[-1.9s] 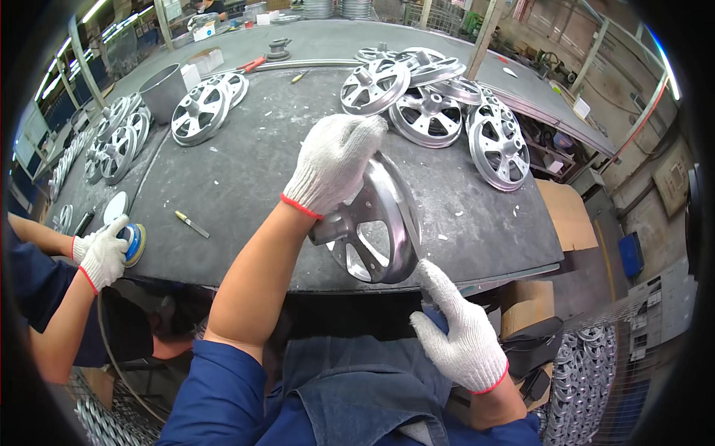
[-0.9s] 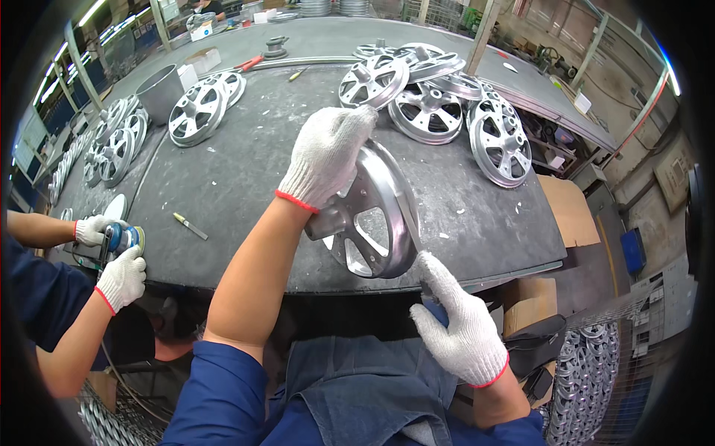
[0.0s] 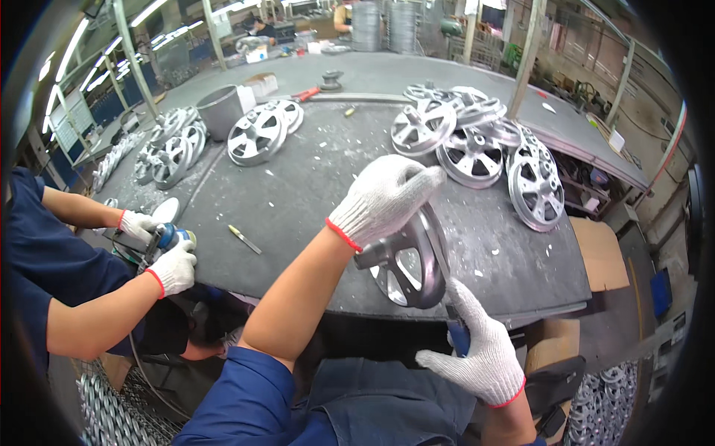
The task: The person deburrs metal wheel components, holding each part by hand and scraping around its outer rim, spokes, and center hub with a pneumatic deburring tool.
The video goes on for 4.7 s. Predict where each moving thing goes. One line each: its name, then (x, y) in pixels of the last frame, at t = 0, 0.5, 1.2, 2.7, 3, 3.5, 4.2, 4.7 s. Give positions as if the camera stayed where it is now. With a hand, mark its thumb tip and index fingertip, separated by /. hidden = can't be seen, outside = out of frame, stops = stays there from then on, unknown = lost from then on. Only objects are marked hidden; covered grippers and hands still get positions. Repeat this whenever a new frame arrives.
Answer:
silver spoked metal wheel: (404, 252) (405, 250) (409, 256) (421, 262) (425, 258) (413, 251) (440, 269) (443, 269)
blue pneumatic deburring file: (454, 316) (449, 319) (451, 302) (465, 329) (467, 317) (454, 343) (476, 337) (478, 308)
left hand: (430, 180)/(414, 199) (423, 157)/(410, 188) (437, 169)/(416, 198) (453, 182)/(434, 196) (457, 173)/(431, 191) (381, 129)/(400, 185) (482, 185)/(450, 208) (494, 200)/(459, 206)
right hand: (426, 352)/(451, 287) (435, 333)/(445, 282) (440, 320)/(448, 264) (449, 348)/(461, 296) (450, 338)/(461, 285) (422, 387)/(447, 317) (460, 351)/(477, 298) (465, 332)/(478, 275)

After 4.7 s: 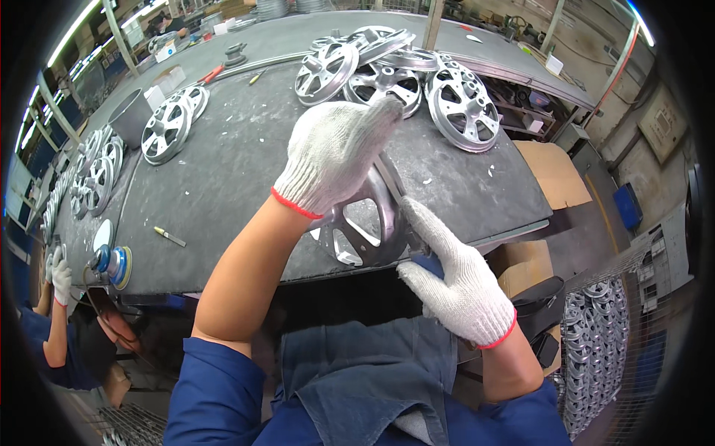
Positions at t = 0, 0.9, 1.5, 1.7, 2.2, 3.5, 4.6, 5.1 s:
silver spoked metal wheel: (362, 210) (355, 203) (338, 194) (346, 206) (369, 222) (343, 206) (360, 219) (373, 215)
blue pneumatic deburring file: (417, 246) (413, 263) (413, 275) (409, 255) (435, 269) (403, 278) (422, 290) (431, 283)
left hand: (400, 117)/(368, 137) (366, 92)/(352, 136) (306, 80)/(329, 134) (373, 129)/(348, 133) (395, 146)/(384, 151) (341, 130)/(335, 137) (300, 187)/(365, 94) (363, 156)/(375, 77)
right hand: (406, 277)/(408, 209) (401, 291)/(405, 221) (387, 325)/(401, 237) (396, 280)/(400, 216) (419, 288)/(424, 223) (390, 295)/(392, 235) (409, 313)/(413, 251) (418, 306)/(422, 243)

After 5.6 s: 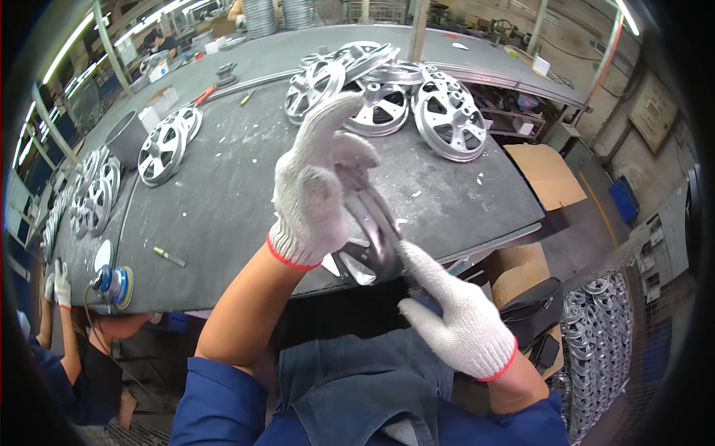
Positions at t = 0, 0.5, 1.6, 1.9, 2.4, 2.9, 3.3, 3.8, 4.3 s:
silver spoked metal wheel: (364, 229) (351, 218) (337, 217) (340, 226) (339, 231) (344, 235) (342, 232) stops
blue pneumatic deburring file: (416, 285) (422, 298) (406, 271) (413, 279) (412, 284) stops
left hand: (298, 177)/(352, 98) (272, 129)/(336, 87) (304, 99)/(327, 151) (341, 118)/(333, 151) (347, 138)/(331, 158) (352, 142)/(338, 162) (337, 126)/(334, 165) (337, 124)/(332, 164) (340, 131)/(332, 166)
right hand: (408, 309)/(405, 244) (416, 366)/(407, 265) (387, 305)/(394, 233) (402, 300)/(399, 239) (402, 307)/(396, 244) (401, 300)/(396, 237) (399, 302)/(393, 238) (404, 310)/(396, 246) (399, 304)/(395, 242)

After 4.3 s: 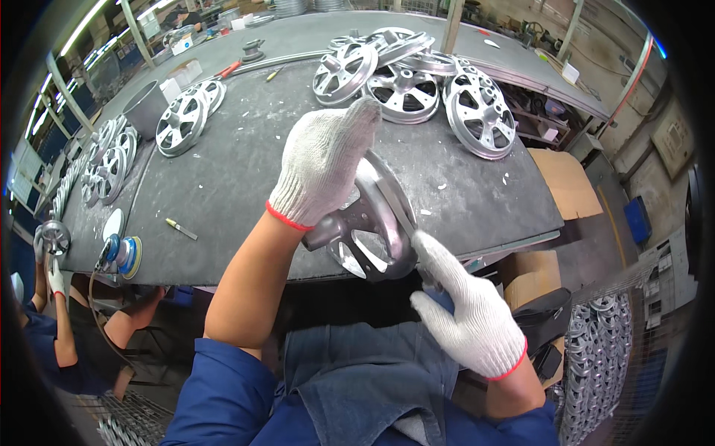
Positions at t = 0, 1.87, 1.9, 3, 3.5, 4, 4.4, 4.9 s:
silver spoked metal wheel: (365, 219) (350, 205) (351, 205) (352, 200) (348, 196) (343, 199) (342, 202) (348, 212)
blue pneumatic deburring file: (429, 280) (419, 280) (420, 279) (422, 270) (416, 274) (411, 277) stops
left hand: (376, 114)/(361, 150) (315, 83)/(331, 139) (317, 83)/(331, 139) (351, 96)/(344, 127) (352, 98)/(338, 126) (333, 100)/(331, 128) (331, 100)/(329, 133) (344, 122)/(333, 132)

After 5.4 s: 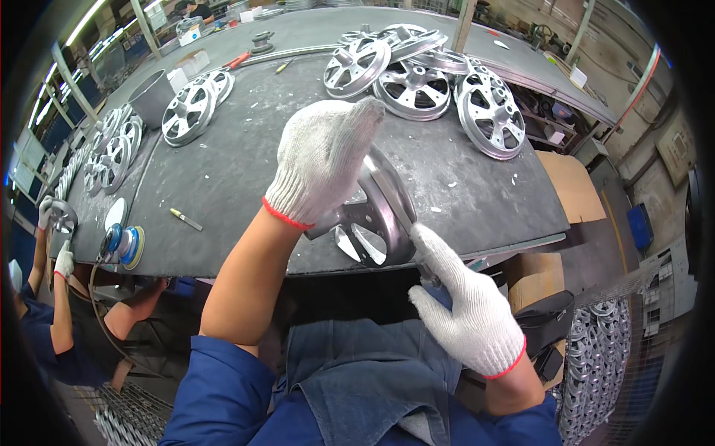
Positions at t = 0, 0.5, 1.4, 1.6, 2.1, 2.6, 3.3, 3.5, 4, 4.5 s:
silver spoked metal wheel: (366, 211) (365, 204) (349, 192) (352, 206) (362, 204) (366, 198) (364, 201) (367, 207) (366, 211) (359, 204)
blue pneumatic deburring file: (427, 273) (427, 280) (422, 297) (421, 288) (431, 293) (434, 286) (434, 270) (439, 275) (433, 267) (425, 273)
left hand: (361, 135)/(360, 128) (353, 134)/(369, 106) (311, 91)/(333, 115) (372, 122)/(358, 136) (339, 105)/(338, 123) (337, 128)/(346, 109) (342, 120)/(334, 135) (345, 126)/(342, 142) (348, 133)/(347, 133) (332, 139)/(339, 124)
right hand: (417, 299)/(418, 232) (415, 297)/(418, 235) (396, 351)/(413, 264) (394, 342)/(414, 252) (413, 316)/(423, 254) (420, 308)/(424, 242) (421, 294)/(421, 230) (426, 298)/(429, 232) (415, 307)/(423, 225) (412, 301)/(418, 234)

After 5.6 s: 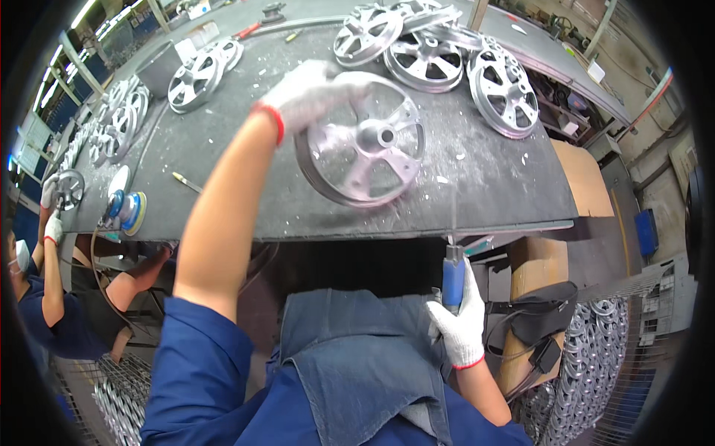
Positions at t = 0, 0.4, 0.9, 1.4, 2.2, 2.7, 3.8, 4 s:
silver spoked metal wheel: (361, 140) (351, 141) (350, 141) (336, 147) (332, 133) (343, 136) (361, 124) (331, 131)
blue pneumatic deburring file: (454, 259) (428, 252) (419, 244) (408, 246) (408, 207) (391, 218) (393, 196) (352, 203)
left hand: (373, 90)/(350, 97) (413, 109)/(385, 97) (403, 108)/(377, 91) (389, 104)/(359, 89) (343, 84)/(305, 93) (306, 122)/(288, 121) (318, 112)/(314, 116) (322, 76)/(300, 71)
right hand: (430, 305)/(461, 258) (427, 290)/(444, 239) (420, 283)/(429, 235) (410, 288)/(421, 239) (404, 246)/(425, 198) (407, 259)/(398, 212) (392, 253)/(410, 179) (363, 263)/(370, 196)

